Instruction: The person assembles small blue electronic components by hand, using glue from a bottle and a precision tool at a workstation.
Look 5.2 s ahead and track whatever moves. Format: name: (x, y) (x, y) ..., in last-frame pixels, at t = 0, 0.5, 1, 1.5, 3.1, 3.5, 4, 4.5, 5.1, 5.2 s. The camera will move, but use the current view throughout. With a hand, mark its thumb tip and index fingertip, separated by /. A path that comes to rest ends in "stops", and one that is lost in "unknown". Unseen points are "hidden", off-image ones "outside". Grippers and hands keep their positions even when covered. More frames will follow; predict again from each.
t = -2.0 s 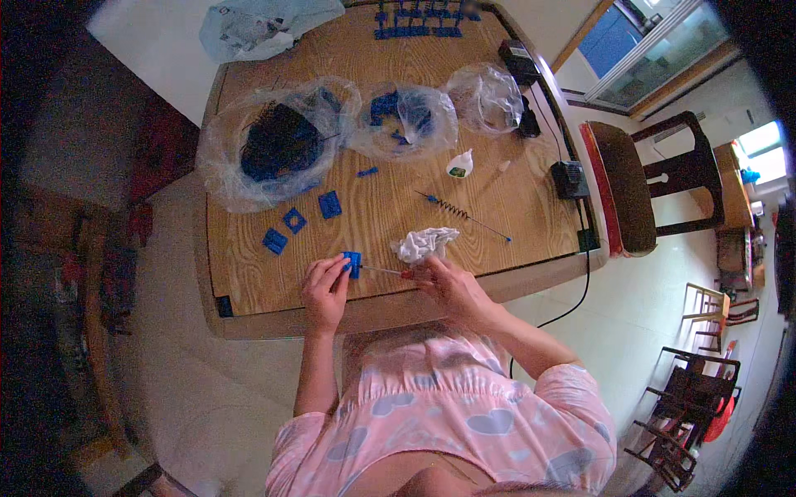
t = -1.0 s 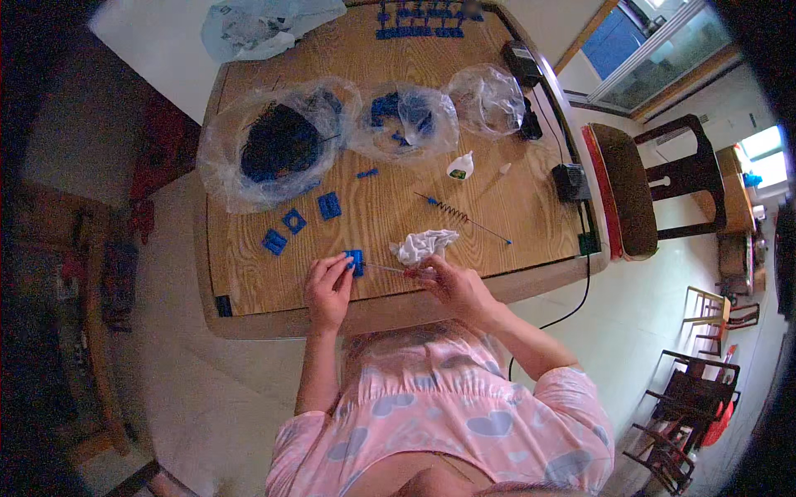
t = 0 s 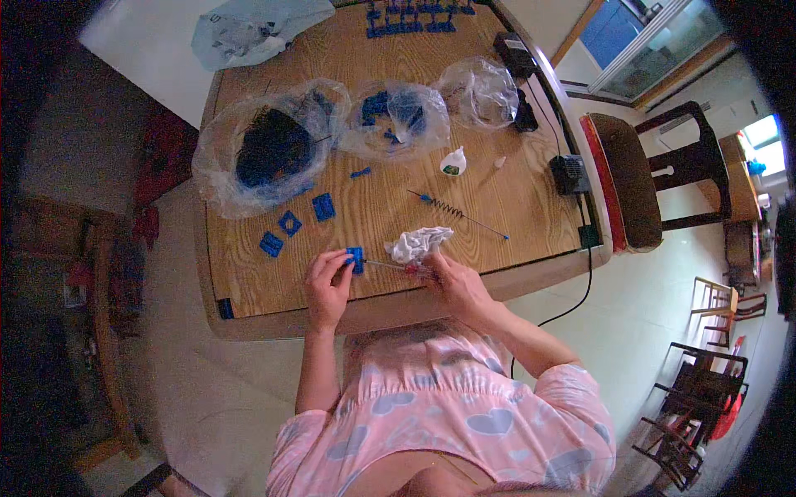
red-handled screwdriver: (405, 267) (406, 268) (406, 267) (394, 252) (361, 248) (371, 238) (367, 243) (416, 279) (370, 241) (366, 244)
right hand: (427, 278)/(429, 264) (423, 280)/(423, 265) (428, 277)/(429, 263) (400, 270)/(401, 254) (364, 256)/(371, 253) (367, 258)/(370, 245) (371, 256)/(372, 247) (433, 293)/(426, 278) (372, 250)/(377, 244) (370, 254)/(377, 247)

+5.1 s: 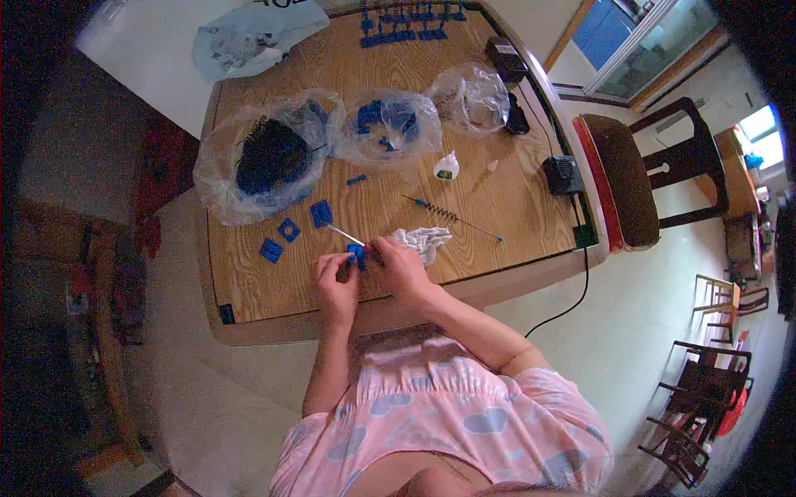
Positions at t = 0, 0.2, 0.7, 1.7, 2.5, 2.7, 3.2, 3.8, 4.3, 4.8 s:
small blue plastic peg: (351, 258) (349, 259) (352, 261) (358, 260) (350, 258) (346, 259) (241, 291) (222, 312) hidden hidden
left hand: (353, 264)/(349, 256) (352, 265)/(347, 256) (353, 265)/(349, 255) (358, 266)/(353, 257) (352, 261)/(347, 253) (351, 262)/(346, 256) (247, 292)/(240, 293) (227, 313)/(221, 320) (265, 249)/(261, 249) (352, 184)/(349, 176)

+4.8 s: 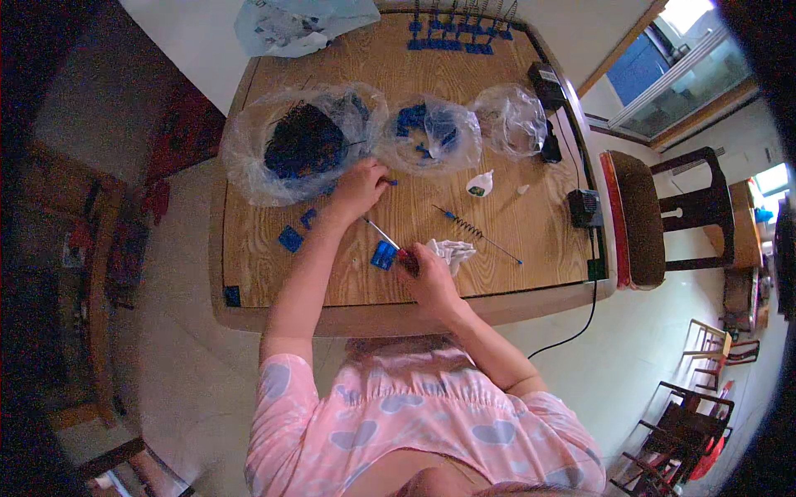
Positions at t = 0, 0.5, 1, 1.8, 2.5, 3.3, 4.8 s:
small blue plastic peg: (389, 183) (349, 232) (373, 243) (374, 244) (373, 243) (379, 246) (364, 241)
left hand: (387, 184)/(384, 175) (354, 234)/(353, 228) (376, 247)/(368, 246) (371, 247)/(369, 239) (368, 246)/(366, 240) (372, 250)/(371, 244) (358, 250)/(354, 239)

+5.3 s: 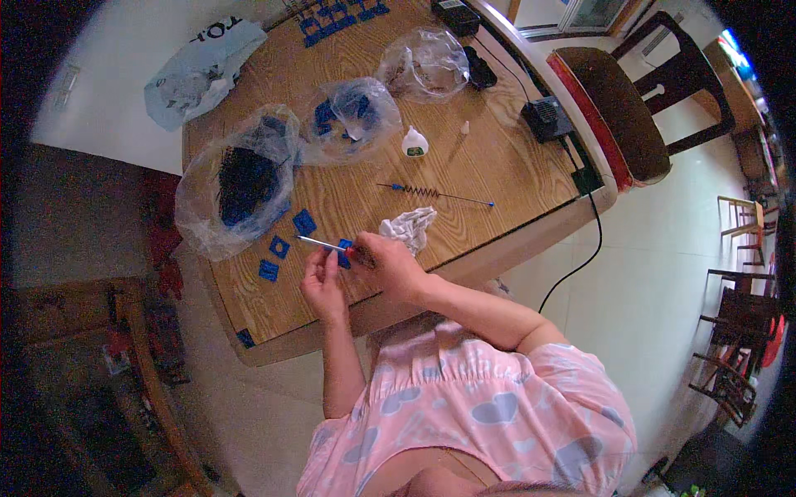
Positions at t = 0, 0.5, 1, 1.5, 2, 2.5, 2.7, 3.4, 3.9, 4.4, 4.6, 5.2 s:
red-handled screwdriver: (347, 251) (350, 248) (348, 252) (349, 253) (349, 252) (343, 248) (349, 252) (358, 236) (348, 239) (347, 242) (345, 242) (376, 250)
small blue plastic peg: (330, 251) (344, 256) (342, 263) (342, 261) (342, 261) (329, 259) (340, 257) (317, 265) (323, 264) (321, 263) (319, 263) (314, 270)
left hand: (334, 255)/(325, 246) (345, 261)/(338, 251) (343, 269)/(340, 255) (341, 266)/(337, 255) (343, 267)/(338, 254) (333, 260)/(328, 254) (340, 260)/(335, 253) (323, 265)/(317, 257) (327, 265)/(321, 258) (325, 264)/(319, 256) (323, 264)/(318, 257) (319, 271)/(312, 262)
right hand: (352, 259)/(360, 251) (362, 259)/(365, 248) (363, 263)/(367, 249) (363, 262)/(365, 248) (365, 263)/(365, 248) (355, 262)/(356, 249) (363, 263)/(360, 249) (361, 252)/(362, 241) (345, 254)/(348, 248) (345, 255)/(346, 248) (343, 257)/(344, 247) (370, 264)/(374, 256)

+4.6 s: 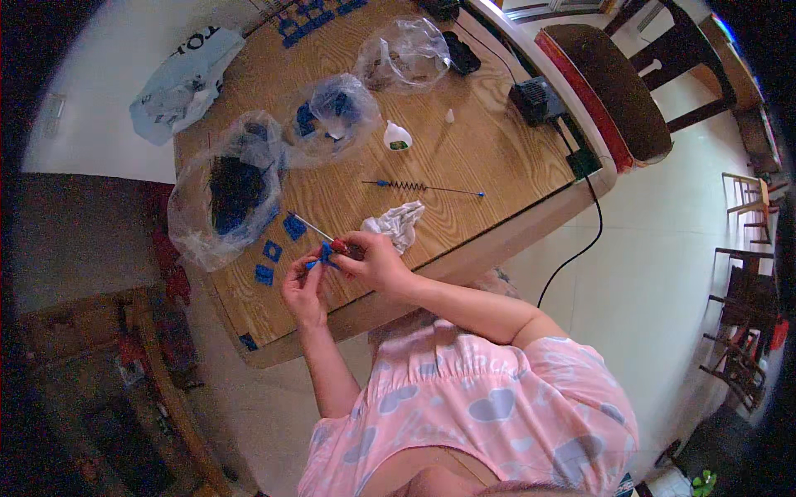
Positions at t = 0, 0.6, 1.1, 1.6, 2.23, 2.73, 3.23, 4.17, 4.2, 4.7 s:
red-handled screwdriver: (335, 242) (364, 249) (345, 260) (346, 252) (341, 253) (340, 219) (346, 216) stops
blue plastic base plate: (326, 255) (324, 262) (331, 257) (343, 255) (340, 255) (339, 258) (341, 261) (340, 267) (339, 266) (332, 270)
small blue plastic peg: (312, 263) (307, 272) (317, 268) (338, 261) (334, 260) (332, 263) (334, 264) (332, 272) (331, 270) (315, 276)
crumpled white tissue: (394, 224) (394, 224) (394, 224) (394, 224) (394, 224) (404, 213) stops
left hand: (316, 265)/(311, 257) (312, 272)/(305, 264) (320, 269)/(314, 263) (338, 262)/(332, 255) (335, 262)/(329, 256) (333, 263)/(327, 258) (337, 266)/(330, 260) (335, 272)/(333, 266) (334, 272)/(332, 266) (323, 275)/(319, 270)
right hand: (334, 257)/(335, 247) (360, 264)/(364, 255) (348, 270)/(352, 261) (359, 260)/(360, 252) (357, 260)/(356, 249) (361, 240)/(345, 219) (361, 262)/(356, 253) (360, 276)/(356, 264) (360, 276)/(356, 264) (347, 285)/(353, 273)

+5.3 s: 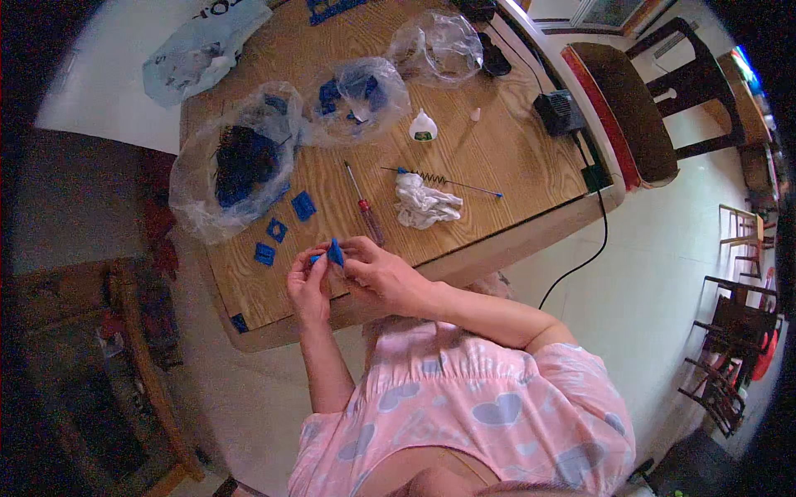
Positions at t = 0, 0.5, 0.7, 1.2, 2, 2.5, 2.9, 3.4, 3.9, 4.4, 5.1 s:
blue plastic base plate: (336, 253) (333, 250) (329, 241) (327, 233) (330, 229) (337, 239) (333, 247) (335, 246) (338, 248) (344, 250) (352, 253)
small blue plastic peg: (317, 257) (314, 257) (307, 250) (304, 243) (307, 239) (324, 254) (321, 259) (320, 249) (324, 252) (334, 260) hidden
left hand: (323, 258)/(321, 251) (320, 256)/(315, 249) (313, 247)/(308, 242) (312, 239)/(309, 236) (314, 236)/(310, 232) (330, 251)/(325, 244) (328, 256)/(321, 248) (328, 251)/(323, 242) (331, 253)/(328, 245) (337, 260)/(335, 250) (351, 266)/(344, 260)
right hand: (352, 282)/(352, 269) (354, 286)/(352, 275) (350, 279)/(351, 271) (350, 271)/(336, 245) (347, 258)/(338, 229) (349, 257)/(354, 243) (349, 261)/(354, 250) (352, 253)/(357, 241) (352, 258)/(354, 246) (360, 255)/(352, 242) (367, 259)/(354, 249)

